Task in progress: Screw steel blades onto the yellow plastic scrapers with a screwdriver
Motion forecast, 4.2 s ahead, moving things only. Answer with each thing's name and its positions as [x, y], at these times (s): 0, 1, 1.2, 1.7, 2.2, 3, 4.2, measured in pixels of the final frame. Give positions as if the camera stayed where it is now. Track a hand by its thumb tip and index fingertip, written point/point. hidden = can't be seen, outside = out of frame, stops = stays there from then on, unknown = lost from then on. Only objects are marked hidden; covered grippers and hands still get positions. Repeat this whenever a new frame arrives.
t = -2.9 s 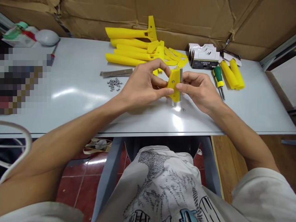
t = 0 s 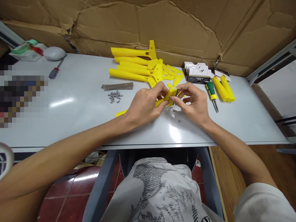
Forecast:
yellow plastic scraper with steel blade: [167, 97] [169, 96] [170, 97] [168, 93] [168, 100] [169, 101] [174, 94]
green and yellow screwdriver: [212, 94] [212, 94] [212, 94] [214, 84] [215, 75] [194, 78] [192, 66]
left hand: [168, 102]/[165, 97] [170, 98]/[162, 100] [171, 98]/[161, 100] [168, 96]/[162, 97] [166, 105]/[163, 105] [166, 107]/[163, 106] [169, 97]/[168, 100]
right hand: [166, 100]/[174, 93] [170, 104]/[174, 101] [173, 103]/[177, 102] [189, 82]/[192, 87] [205, 78]/[220, 55] [185, 81]/[202, 51] [171, 80]/[195, 34]

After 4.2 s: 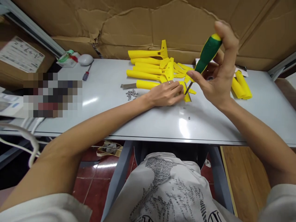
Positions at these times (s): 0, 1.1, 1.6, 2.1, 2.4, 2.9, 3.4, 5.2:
green and yellow screwdriver: [203, 63] [200, 71] [199, 69] [202, 71] [199, 69] [197, 70] [198, 70] [219, 61]
left hand: [180, 94]/[179, 97] [180, 97]/[176, 98] [181, 98]/[177, 97] [181, 98]/[176, 97] [181, 98]/[176, 97] [181, 99]/[176, 98] [181, 98]/[176, 98] [176, 95]/[186, 98]
right hand: [183, 78]/[207, 31] [212, 70]/[213, 46] [207, 76]/[213, 47] [211, 72]/[217, 51] [211, 72]/[211, 47] [206, 77]/[204, 45] [194, 88]/[207, 39] [215, 65]/[236, 26]

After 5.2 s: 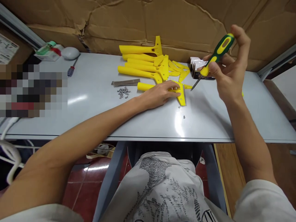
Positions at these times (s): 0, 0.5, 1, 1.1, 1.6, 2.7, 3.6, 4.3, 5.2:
green and yellow screwdriver: [214, 60] [205, 67] [197, 73] [197, 73] [195, 75] [199, 74] [203, 82] [201, 78] [196, 77]

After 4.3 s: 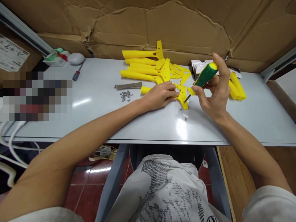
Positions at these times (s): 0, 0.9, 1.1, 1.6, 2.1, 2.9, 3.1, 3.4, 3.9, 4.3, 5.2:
green and yellow screwdriver: [202, 81] [197, 80] [196, 81] [198, 80] [200, 77] [199, 78] [198, 78] [199, 79] [198, 78] stops
right hand: [191, 92]/[211, 55] [194, 93]/[198, 60] [191, 93]/[196, 62] [190, 93]/[199, 61] [195, 91]/[206, 54] [197, 91]/[205, 59] [196, 92]/[205, 59] [195, 93]/[204, 60] [195, 93]/[204, 59] [189, 95]/[198, 60] [195, 92]/[195, 57]

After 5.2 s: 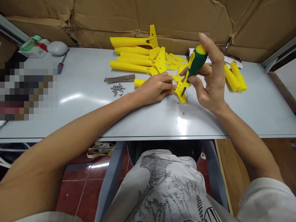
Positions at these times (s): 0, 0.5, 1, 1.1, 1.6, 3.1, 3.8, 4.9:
green and yellow screwdriver: [194, 67] [194, 69] [200, 67] [199, 67] [200, 67] [198, 68] [196, 69] [199, 66]
right hand: [192, 82]/[192, 41] [180, 87]/[190, 48] [188, 81]/[202, 44] [187, 81]/[201, 44] [197, 81]/[207, 42] [184, 80]/[204, 46] [184, 85]/[199, 46] [198, 83]/[207, 40]

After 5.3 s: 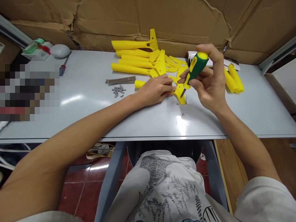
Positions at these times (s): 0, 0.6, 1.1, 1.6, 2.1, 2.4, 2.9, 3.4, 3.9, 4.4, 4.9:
yellow plastic scraper with steel blade: [178, 91] [178, 89] [158, 69] [156, 59] [171, 72] [174, 78] [177, 79] [177, 83] [175, 78] stops
green and yellow screwdriver: [194, 71] [199, 67] [207, 84] stops
small metal screw: [183, 115] [183, 115] [183, 115] [181, 116] [190, 92] hidden hidden hidden [180, 92] stops
left hand: [172, 92]/[175, 92] [172, 92]/[174, 91] [162, 67]/[168, 61] [171, 67]/[163, 68] [183, 84]/[169, 84] [187, 93]/[176, 82] [189, 93]/[177, 86] [187, 95]/[176, 90] [185, 89]/[173, 85] [184, 86]/[174, 83] [185, 90]/[174, 83]
right hand: [192, 84]/[194, 49] [195, 79]/[208, 38] [204, 86]/[200, 73] [180, 120]/[183, 118] [183, 89]/[186, 82] [182, 88]/[182, 83] [185, 89]/[183, 81] [184, 93]/[182, 80] [177, 94]/[182, 75] [177, 92]/[183, 74] [178, 91]/[179, 90]

